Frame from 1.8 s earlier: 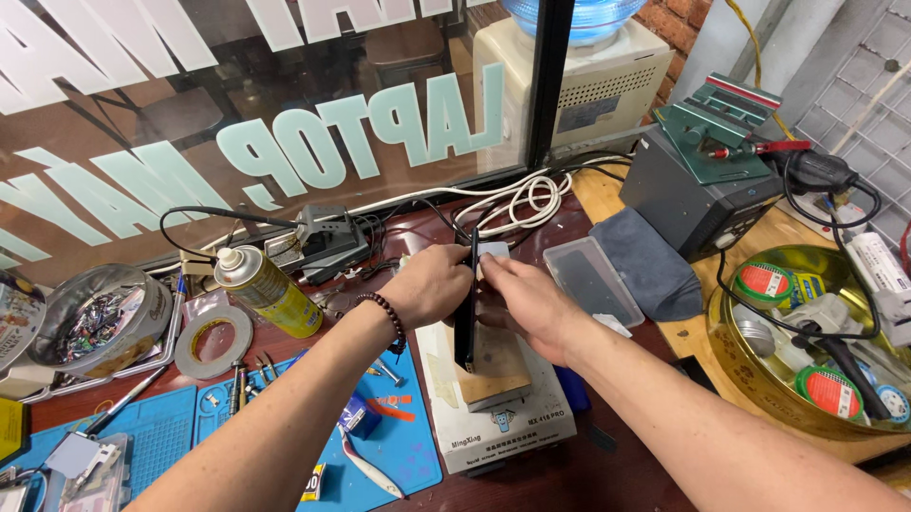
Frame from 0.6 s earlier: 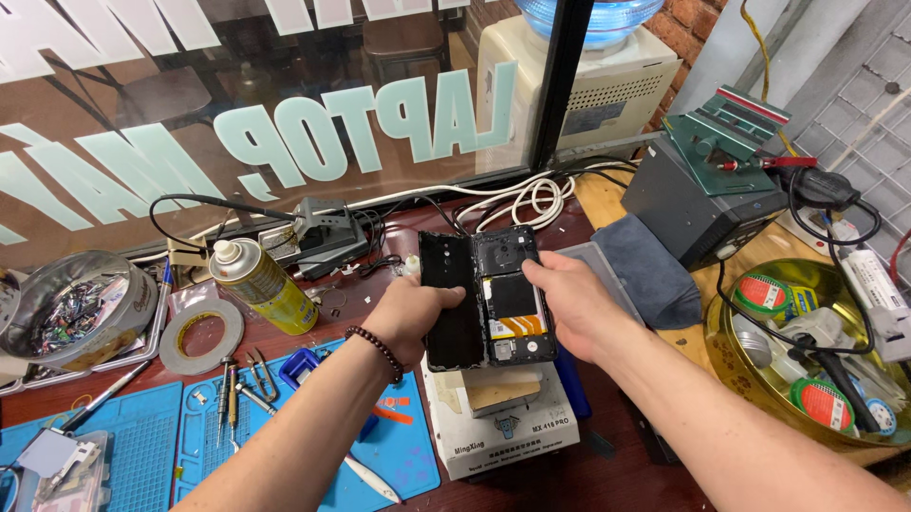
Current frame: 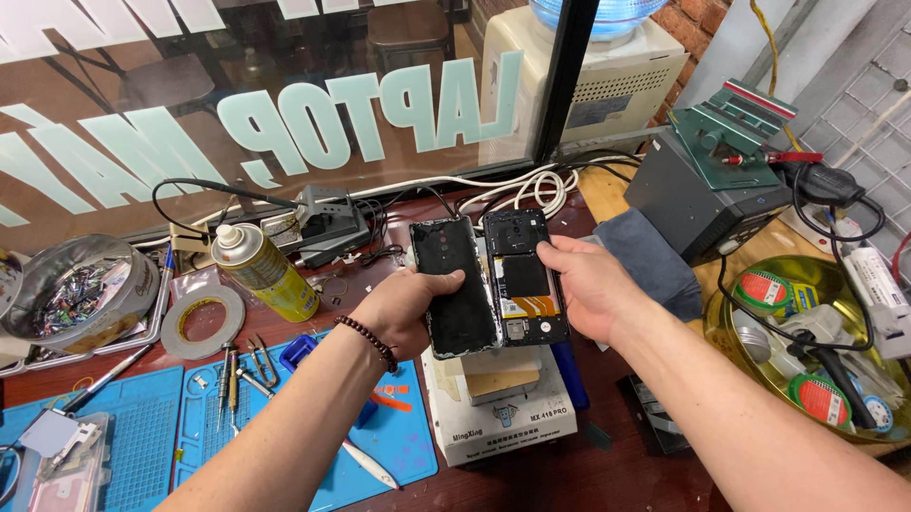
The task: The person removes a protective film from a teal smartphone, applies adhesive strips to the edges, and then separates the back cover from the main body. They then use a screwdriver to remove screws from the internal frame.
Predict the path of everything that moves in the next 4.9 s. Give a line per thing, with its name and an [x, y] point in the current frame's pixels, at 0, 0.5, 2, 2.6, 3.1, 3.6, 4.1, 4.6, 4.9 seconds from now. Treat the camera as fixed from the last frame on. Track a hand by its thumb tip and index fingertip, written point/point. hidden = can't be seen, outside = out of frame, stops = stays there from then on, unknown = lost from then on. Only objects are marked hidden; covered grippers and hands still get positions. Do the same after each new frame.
black phone body: [525, 277] [527, 279] [498, 300] [489, 308] stops
teal phone back cover: [454, 286] [442, 293] [332, 333] [384, 292] [303, 319] [152, 439] [134, 445] stops
brass precision screwdriver: hidden hidden hidden hidden hidden [337, 345] [337, 345] [321, 313] [312, 293]
left hand: [462, 272]/[470, 266] [448, 277]/[459, 273] [325, 338]/[342, 314] [349, 277]/[401, 285] [295, 330]/[310, 326] [146, 425]/[128, 420] [282, 325]/[285, 323] [363, 343]/[366, 342] [341, 337]/[348, 328]
right hand: [542, 244]/[520, 241] [548, 247]/[526, 244] [509, 266]/[525, 256] [444, 231]/[437, 230] [383, 256]/[384, 255] [375, 271]/[369, 267] [428, 289]/[420, 287] [483, 294]/[472, 290] [463, 277]/[452, 275]

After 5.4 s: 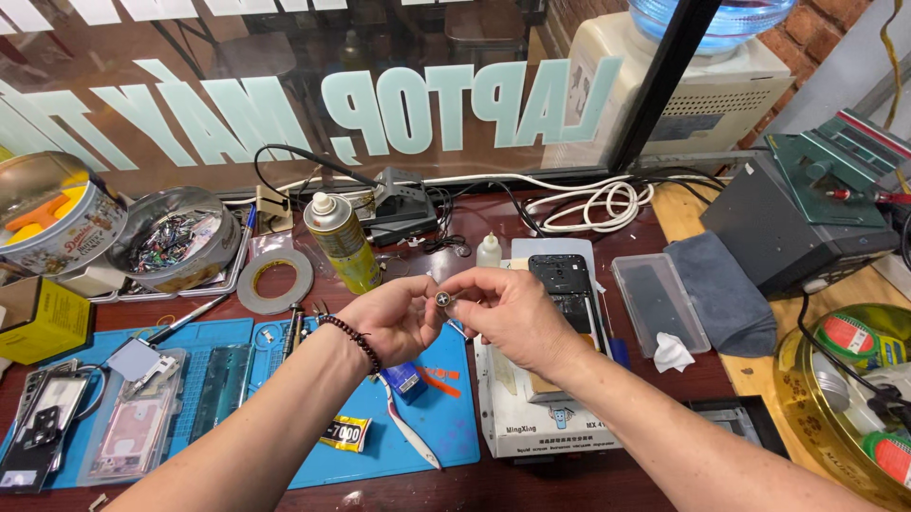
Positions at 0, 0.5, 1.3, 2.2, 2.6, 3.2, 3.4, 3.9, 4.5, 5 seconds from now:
brass precision screwdriver: [444, 300] [454, 299] hidden [393, 295] [267, 312] [260, 323] [276, 319] [104, 390] [108, 352] [149, 285]
blue tape dispenser: [399, 377] [399, 377] [383, 358] [218, 329] [43, 426] [45, 468] [32, 457] outside outside outside
left hand: [440, 290]/[443, 295] [443, 281]/[450, 294] [387, 336]/[334, 334] [239, 322]/[200, 304] [68, 426]/[20, 406] [79, 462]/[35, 437] [64, 452]/[14, 430] outside outside [147, 291]/[156, 289]
right hand: [454, 307]/[439, 294] [450, 306]/[439, 297] [511, 272]/[506, 292] [387, 309]/[387, 322] [268, 331]/[276, 345] [265, 340]/[279, 357] [286, 339]/[288, 347] [104, 385]/[100, 398] [121, 366]/[123, 376] [178, 307]/[178, 304]

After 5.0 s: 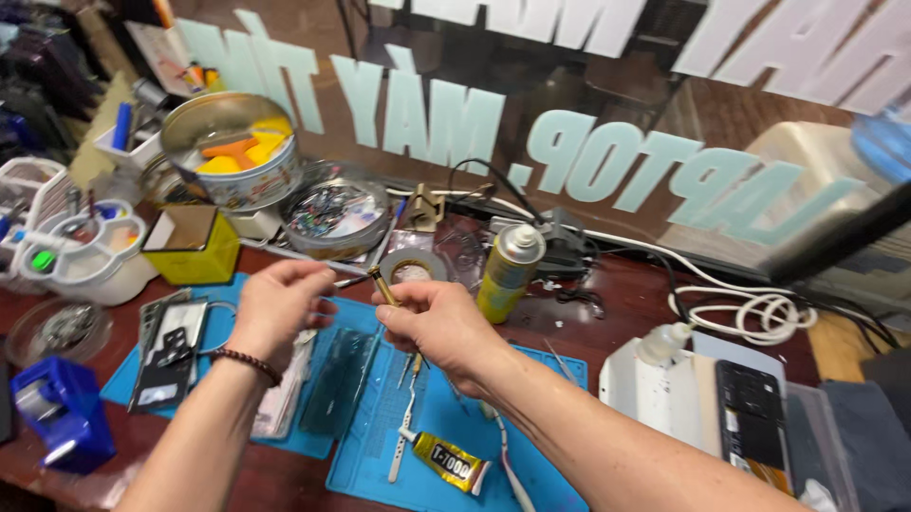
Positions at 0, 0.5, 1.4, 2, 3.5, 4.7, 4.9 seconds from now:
brass precision screwdriver: [387, 294] [667, 347] [910, 451] [773, 477] [784, 427] [790, 421] [780, 423]
left hand: [328, 275]/[330, 273] [628, 387]/[622, 400] [698, 392]/[675, 374] [681, 431]/[660, 421] [785, 504]/[702, 400] [776, 497]/[696, 396] [776, 497]/[701, 401]
right hand: [377, 312]/[371, 306] [675, 340]/[656, 343] outside/[894, 449] [754, 477]/[751, 498] [769, 428]/[769, 436] [768, 427]/[756, 424] [759, 432]/[748, 416]

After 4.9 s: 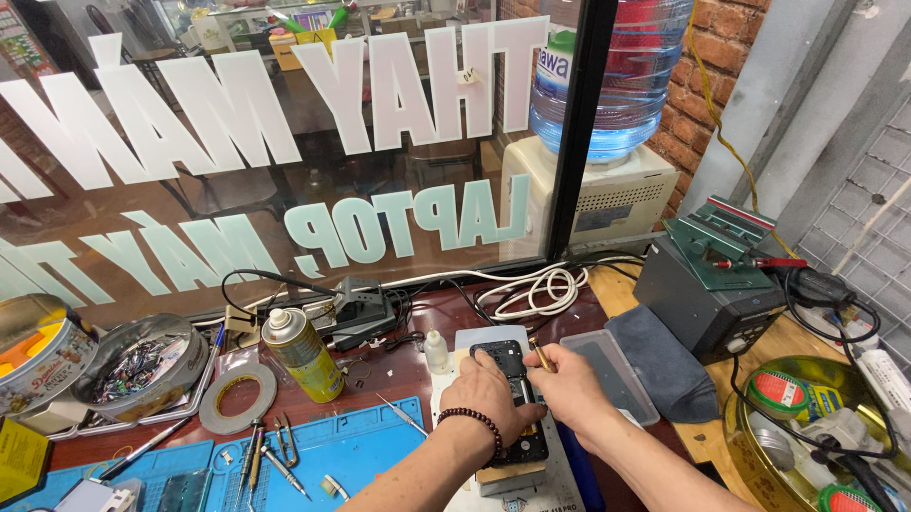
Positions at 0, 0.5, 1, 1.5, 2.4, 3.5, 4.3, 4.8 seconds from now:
brass precision screwdriver: [542, 357] [537, 355] [533, 359] [532, 360] [531, 364] [562, 369] [549, 383] [544, 380]
left hand: [544, 417]/[479, 368] [545, 417]/[478, 366] [547, 417]/[476, 358] [547, 419]/[480, 368] [543, 416]/[478, 365] [548, 412]/[471, 358] [540, 411]/[469, 360] [535, 404]/[458, 348]
right hand: [529, 372]/[524, 363] [524, 369]/[521, 363] [522, 372]/[517, 368] [523, 373]/[518, 371] [521, 375]/[517, 375] [545, 380]/[546, 372] [529, 388]/[530, 390] [529, 385]/[525, 386]

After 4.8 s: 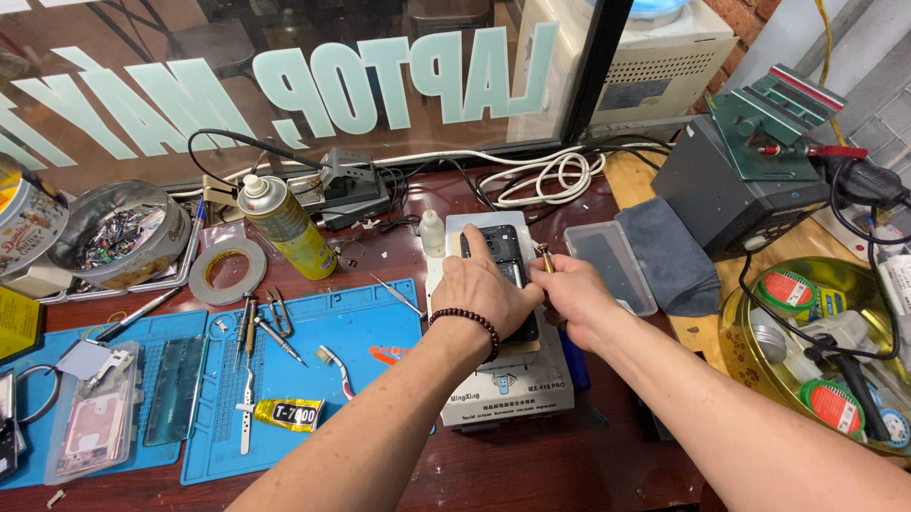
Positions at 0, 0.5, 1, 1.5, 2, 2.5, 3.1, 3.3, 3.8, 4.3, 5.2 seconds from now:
brass precision screwdriver: [548, 266] [543, 264] [550, 216] [534, 221] [528, 214] [513, 207] [533, 211] [541, 214] [538, 200] [536, 204] [507, 193]
left hand: [539, 287]/[460, 227] [535, 282]/[450, 225] [505, 245]/[505, 244] [525, 245]/[523, 251] [511, 248]/[507, 268] [507, 241]/[491, 238] [485, 261]/[479, 248] [486, 268]/[469, 242] [506, 293]/[481, 249] [522, 294]/[485, 255] [520, 290]/[484, 254]
right hand: [532, 270]/[527, 272] [527, 272]/[526, 275] [539, 223]/[532, 220] [537, 198]/[543, 171] [526, 199]/[522, 212] [500, 213]/[508, 183] [527, 208]/[549, 175] [534, 204]/[547, 192] [536, 193]/[541, 176] [529, 199]/[536, 182] [508, 204]/[494, 188]

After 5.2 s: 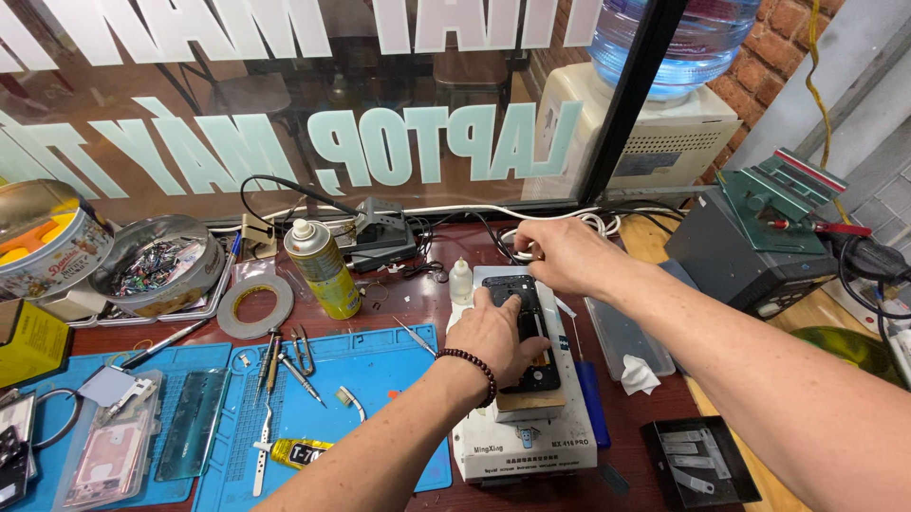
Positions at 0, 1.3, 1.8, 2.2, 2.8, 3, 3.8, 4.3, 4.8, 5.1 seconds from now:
brass precision screwdriver: [535, 253] hidden hidden hidden [532, 277] [541, 271] [555, 271] [572, 287] [551, 299] [553, 297]
small clear dropper bottle: [461, 282] [395, 296] [390, 288] [382, 298] stops
left hand: [546, 348]/[510, 309] [400, 304]/[395, 288] [399, 296]/[390, 285] [505, 283]/[498, 287] [511, 310]/[512, 310] [492, 311]/[497, 299] [420, 291]/[418, 297] [380, 347]/[380, 362] [353, 351]/[356, 358] [344, 350]/[351, 355]
right hand: [536, 264]/[523, 248] [539, 263]/[536, 256] [525, 248]/[520, 241] [514, 256]/[512, 243] [535, 263]/[522, 251] [543, 264]/[530, 250] [555, 263]/[553, 248] [576, 273]/[574, 266] [557, 280]/[553, 278] [560, 277]/[556, 277]

